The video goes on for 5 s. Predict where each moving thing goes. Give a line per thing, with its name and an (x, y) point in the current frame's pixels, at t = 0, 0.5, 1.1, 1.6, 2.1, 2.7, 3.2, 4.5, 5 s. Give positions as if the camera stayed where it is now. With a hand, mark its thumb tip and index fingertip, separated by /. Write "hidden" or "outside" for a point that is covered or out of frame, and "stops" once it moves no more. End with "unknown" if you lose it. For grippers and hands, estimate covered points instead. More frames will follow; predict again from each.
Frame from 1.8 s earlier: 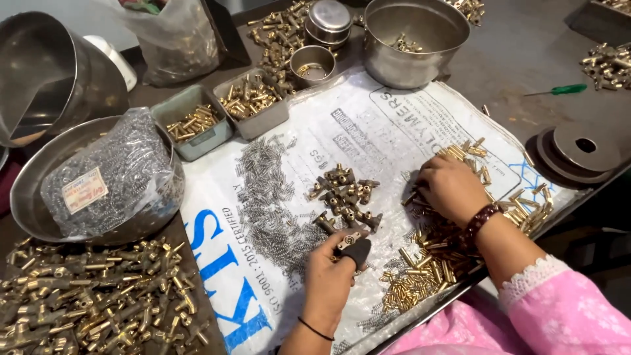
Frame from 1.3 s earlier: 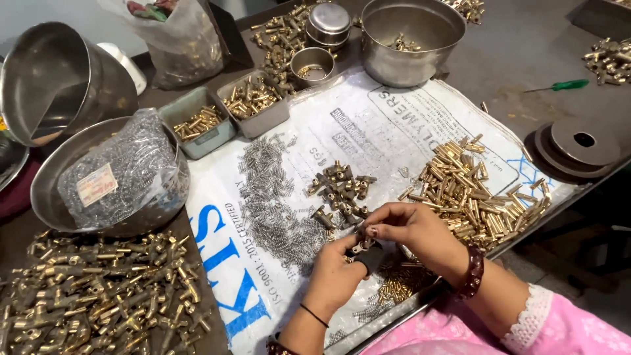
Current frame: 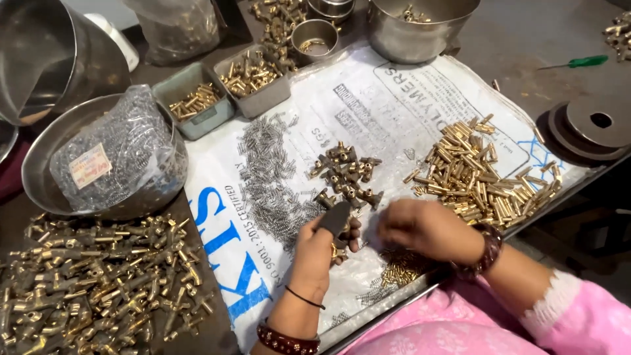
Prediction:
bunch of brass valve fittings: (340, 245) (341, 242) (344, 252) (345, 251) (345, 252) (334, 222) (340, 218) (350, 231) (355, 237)
brass valve fitting: (374, 200) (374, 200) (374, 200) (370, 196) (366, 192) (352, 203) (345, 213) (357, 225) (361, 233)
left hand: (341, 212)/(355, 221) (336, 211)/(351, 222) (334, 210)/(350, 229) (345, 219)/(361, 222) (348, 223)/(364, 229) (347, 227)/(343, 204) (354, 229)/(348, 212) (366, 236)/(359, 216) (372, 242)/(375, 232)
right hand: (384, 237)/(379, 228) (379, 238)/(377, 228) (355, 234)/(351, 219) (360, 236)/(366, 222) (367, 204)/(371, 191) (371, 204)/(370, 190) (381, 206)/(373, 196) (375, 223)/(369, 216) (402, 183)/(401, 173)

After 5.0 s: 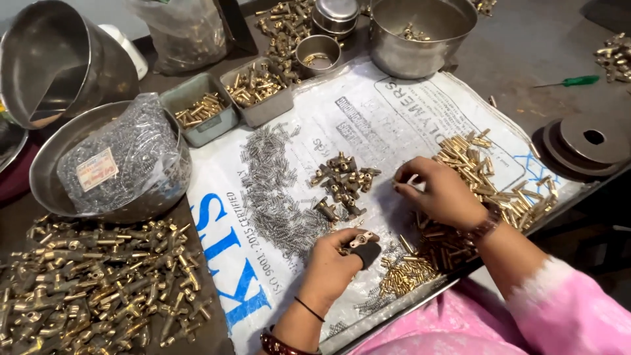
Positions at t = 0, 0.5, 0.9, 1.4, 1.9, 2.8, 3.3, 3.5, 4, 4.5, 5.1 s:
bunch of brass valve fittings: (355, 243) (355, 244) (350, 254) (336, 249) (344, 257) (342, 229) (322, 223) (329, 216) (357, 238) (349, 241) (359, 242)
left hand: (372, 247)/(375, 238) (371, 250)/(371, 229) (355, 230)/(368, 230) (327, 215)/(347, 222) (333, 221)/(349, 225) (363, 233)/(356, 211) (337, 220)/(325, 200) (344, 220)/(335, 201) (370, 241)/(365, 227) (363, 234)/(364, 219) (372, 253)/(376, 238)
right hand: (402, 190)/(401, 181) (373, 224)/(369, 219) (380, 221)/(372, 209) (372, 220)/(367, 208) (362, 236)/(359, 224) (378, 208)/(370, 193) (364, 255)/(356, 245) (373, 224)/(363, 207) (373, 230)/(371, 221) (429, 192)/(423, 183) (378, 219)/(368, 215)

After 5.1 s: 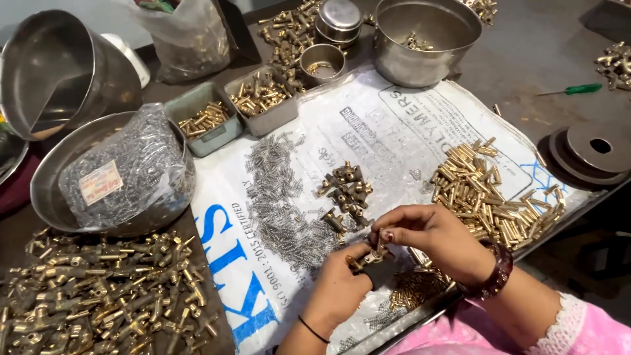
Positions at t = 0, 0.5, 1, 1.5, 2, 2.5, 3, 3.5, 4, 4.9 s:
bunch of brass valve fittings: (369, 259) (360, 297) (358, 279) (349, 275) (345, 277) (355, 288) hidden hidden hidden hidden
left hand: (382, 270)/(386, 255) (374, 261)/(385, 256) (357, 245)/(377, 251) (336, 231)/(360, 246) (332, 239)/(348, 235) (345, 251)/(357, 243) (76, 274)/(42, 264) (348, 252)/(347, 221) (358, 261)/(366, 247) (362, 245)/(364, 230)
right hand: (389, 237)/(378, 232) (388, 261)/(382, 243) (414, 228)/(402, 216) (402, 227)/(394, 216) (366, 252)/(363, 242) (372, 263)/(373, 253) (402, 243)/(393, 237) (385, 175)/(369, 158) (379, 184)/(374, 176) (434, 208)/(428, 198)

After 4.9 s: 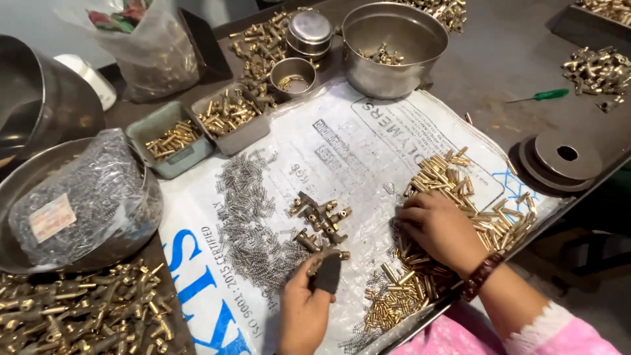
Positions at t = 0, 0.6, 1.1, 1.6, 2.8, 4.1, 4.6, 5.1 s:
handful of brass valve fittings: (320, 264) (335, 274) (329, 270) (326, 272) (332, 274) (332, 265) (345, 288) (336, 275)
left hand: (333, 269)/(336, 253) (348, 281)/(342, 264) (338, 286)/(340, 262) (343, 279)/(348, 272) (349, 284)/(352, 267) (341, 280)/(342, 262) (353, 299)/(353, 275) (357, 280)/(357, 268)
right hand: (405, 227)/(399, 217) (409, 232)/(399, 220) (358, 261)/(348, 253) (362, 264)/(350, 250) (417, 187)/(423, 180) (393, 264)/(379, 252) (357, 288)/(355, 279) (398, 203)/(392, 192)

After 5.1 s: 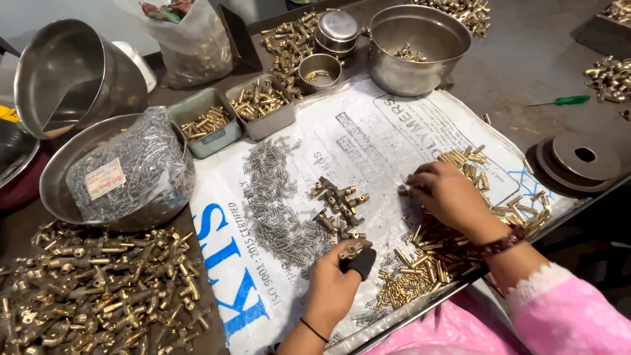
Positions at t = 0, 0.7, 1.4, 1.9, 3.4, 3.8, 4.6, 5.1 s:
handful of brass valve fittings: (350, 252) (363, 259) (360, 282) (349, 265) (338, 262) (338, 244) stops
left hand: (370, 257)/(371, 247) (368, 275)/(367, 254) (367, 261)/(379, 262) (354, 246)/(363, 262) (330, 244)/(345, 254) (341, 248)/(345, 226) (346, 253)/(342, 233) (349, 257)/(353, 236)
right hand: (412, 190)/(407, 179) (372, 238)/(371, 234) (369, 269)/(369, 252) (413, 223)/(402, 213) (364, 217)/(358, 198) (358, 233)/(349, 218) (384, 240)/(374, 226) (377, 225)/(370, 217)

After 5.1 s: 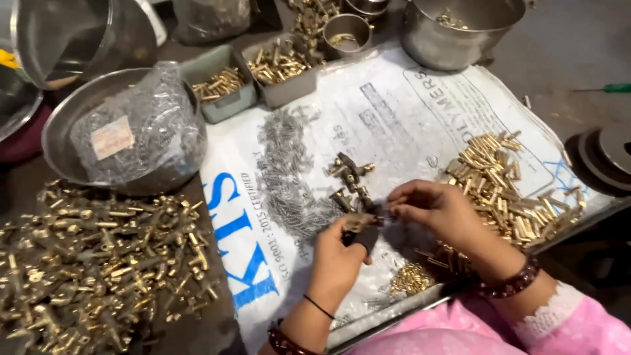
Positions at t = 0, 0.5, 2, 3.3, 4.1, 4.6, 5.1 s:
handful of brass valve fittings: (353, 226) (363, 235) (370, 237) (377, 244) (376, 248) (362, 253) (362, 255)
left hand: (366, 240)/(372, 219) (373, 249)/(382, 234) (376, 254)/(388, 233) (381, 263)/(385, 241) (387, 260)/(389, 242) (360, 221)/(375, 248) (355, 218)/(372, 241)
right hand: (399, 210)/(392, 201) (404, 218)/(399, 205) (442, 180)/(442, 172) (391, 243)/(390, 230) (393, 245)/(391, 229) (399, 231)/(396, 221) (391, 238)/(386, 229)

